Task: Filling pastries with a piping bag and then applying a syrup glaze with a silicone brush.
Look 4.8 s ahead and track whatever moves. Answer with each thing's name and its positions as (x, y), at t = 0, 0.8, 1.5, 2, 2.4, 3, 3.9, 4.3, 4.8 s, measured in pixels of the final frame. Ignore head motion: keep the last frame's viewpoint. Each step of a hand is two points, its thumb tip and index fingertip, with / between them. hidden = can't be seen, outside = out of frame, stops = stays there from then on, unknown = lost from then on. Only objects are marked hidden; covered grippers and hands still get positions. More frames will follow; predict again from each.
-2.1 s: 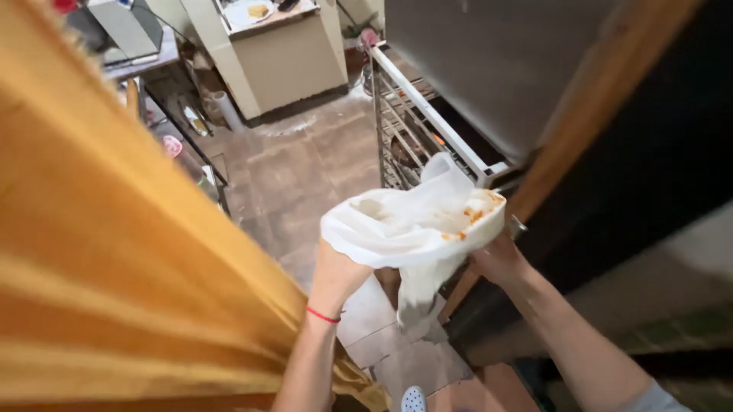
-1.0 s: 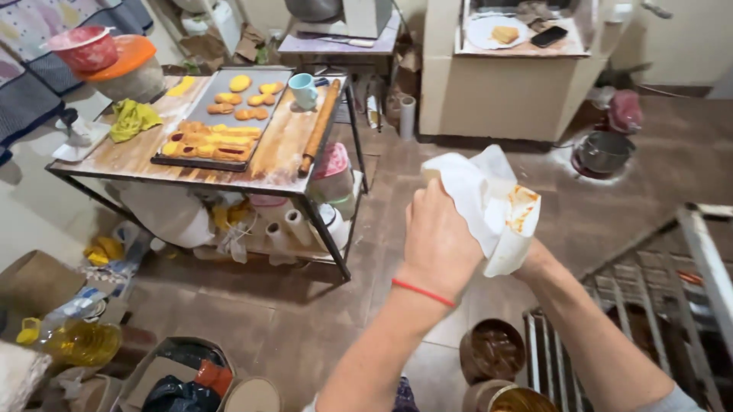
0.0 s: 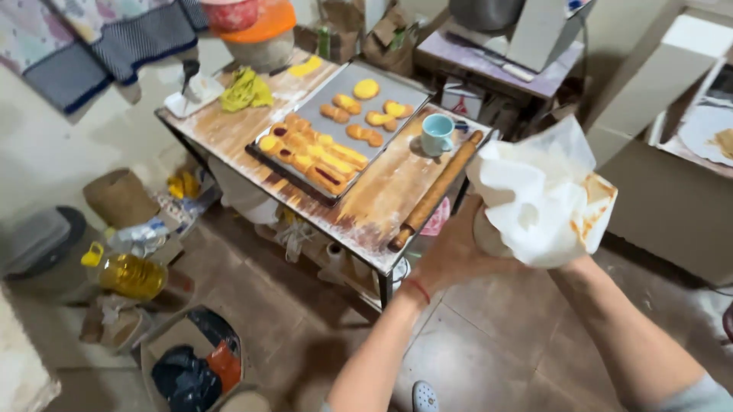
white piping bag: (533, 208) (381, 121) (341, 72) (319, 56) (324, 76) (319, 92) (316, 93) (317, 89) (326, 93)
left hand: (528, 267)/(505, 183) (348, 156)/(325, 112) (318, 91)/(311, 71) (279, 83)/(306, 67) (304, 79)/(302, 75) (308, 101)/(305, 91) stops
right hand: (509, 216)/(516, 177) (368, 128)/(375, 125) (338, 72)/(340, 89) (325, 51)/(323, 74) (327, 84)/(329, 102) (317, 93)/(324, 113) (335, 91)/(325, 109) (334, 83)/(324, 100) (350, 92)/(341, 105)

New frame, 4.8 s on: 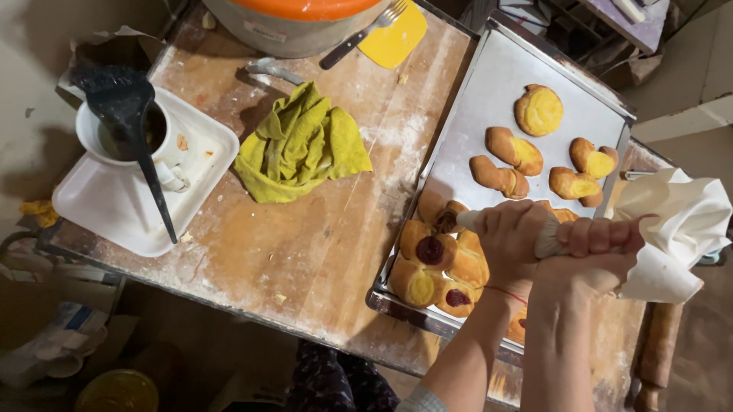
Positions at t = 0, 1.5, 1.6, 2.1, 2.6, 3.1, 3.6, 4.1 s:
white piping bag: (613, 235) (636, 309) (634, 310) (632, 310) (640, 316) (675, 320) (659, 283) (634, 279)
left hand: (551, 231)/(541, 212) (589, 301)/(581, 292) (588, 302)/(576, 295) (587, 307)/(580, 292) (593, 311)/(587, 302) (626, 349)/(641, 291) (601, 277)/(600, 255) (570, 258)/(567, 255)
right hand: (651, 221)/(616, 242) (678, 298)/(639, 331) (675, 297)/(637, 326) (676, 294)/(641, 325) (681, 300)/(647, 329) outside/(688, 350) (710, 279)/(659, 307) (679, 269)/(633, 295)

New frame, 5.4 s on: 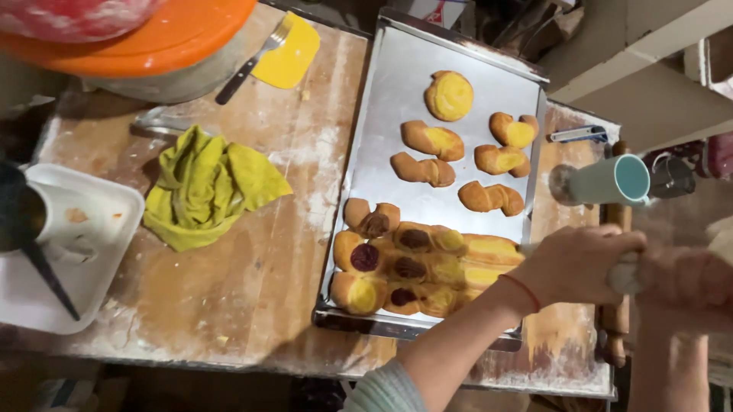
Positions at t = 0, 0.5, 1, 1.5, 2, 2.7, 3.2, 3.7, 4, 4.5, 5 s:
white piping bag: (664, 275) (639, 215) (627, 209) (634, 216) (643, 216) (675, 216) (580, 160) (545, 154) (549, 157) (560, 161) (574, 162)
left hand: (632, 286)/(640, 252) (589, 214)/(593, 203) (576, 198)/(573, 199) (591, 203)/(586, 203) (600, 201)/(593, 201) (626, 254)/(640, 215) (523, 172)/(526, 158) (502, 158)/(500, 152) (504, 158)/(501, 158) (520, 163)/(516, 160) (525, 170)/(520, 163)
right hand: outside/(732, 284) (688, 201)/(646, 234) (666, 198)/(629, 226) (674, 208)/(644, 226) (686, 209)/(653, 227) (731, 196)/(683, 227) (622, 138)/(585, 182) (580, 133)/(552, 170) (585, 137)/(557, 169) (595, 144)/(569, 167) (598, 151)/(568, 170)

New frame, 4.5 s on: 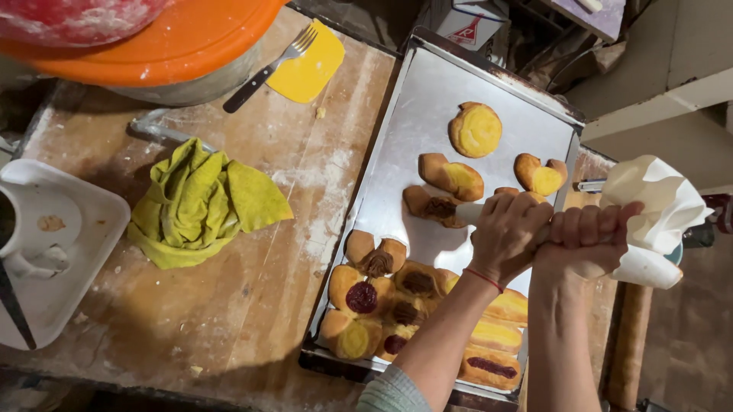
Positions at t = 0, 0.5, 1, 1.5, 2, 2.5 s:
white piping bag: (596, 223) (611, 228) (716, 375) outside outside outside
left hand: (550, 219)/(546, 216) (555, 228)/(551, 221) (689, 372)/(701, 356) outside outside outside
right hand: (636, 209)/(604, 230) (639, 219)/(602, 233) outside unknown

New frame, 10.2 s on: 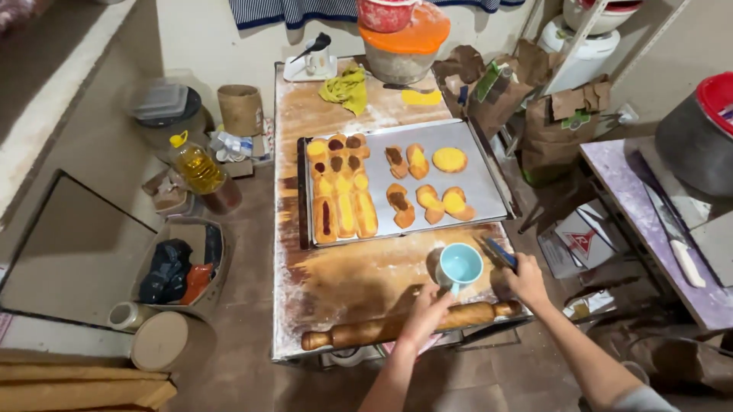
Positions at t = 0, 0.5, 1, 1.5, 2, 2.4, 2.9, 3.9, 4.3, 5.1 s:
light teal mug: (459, 267) (446, 260) outside outside outside hidden hidden outside outside outside
blue and silver utility knife: (500, 254) (513, 261) (290, 293) outside outside outside outside outside outside outside
left hand: (450, 297)/(443, 290) (442, 279)/(449, 296) outside outside outside outside outside outside outside outside
right hand: (505, 269)/(512, 258) (509, 267)/(506, 268) (299, 298)/(288, 299) outside outside outside outside outside outside outside

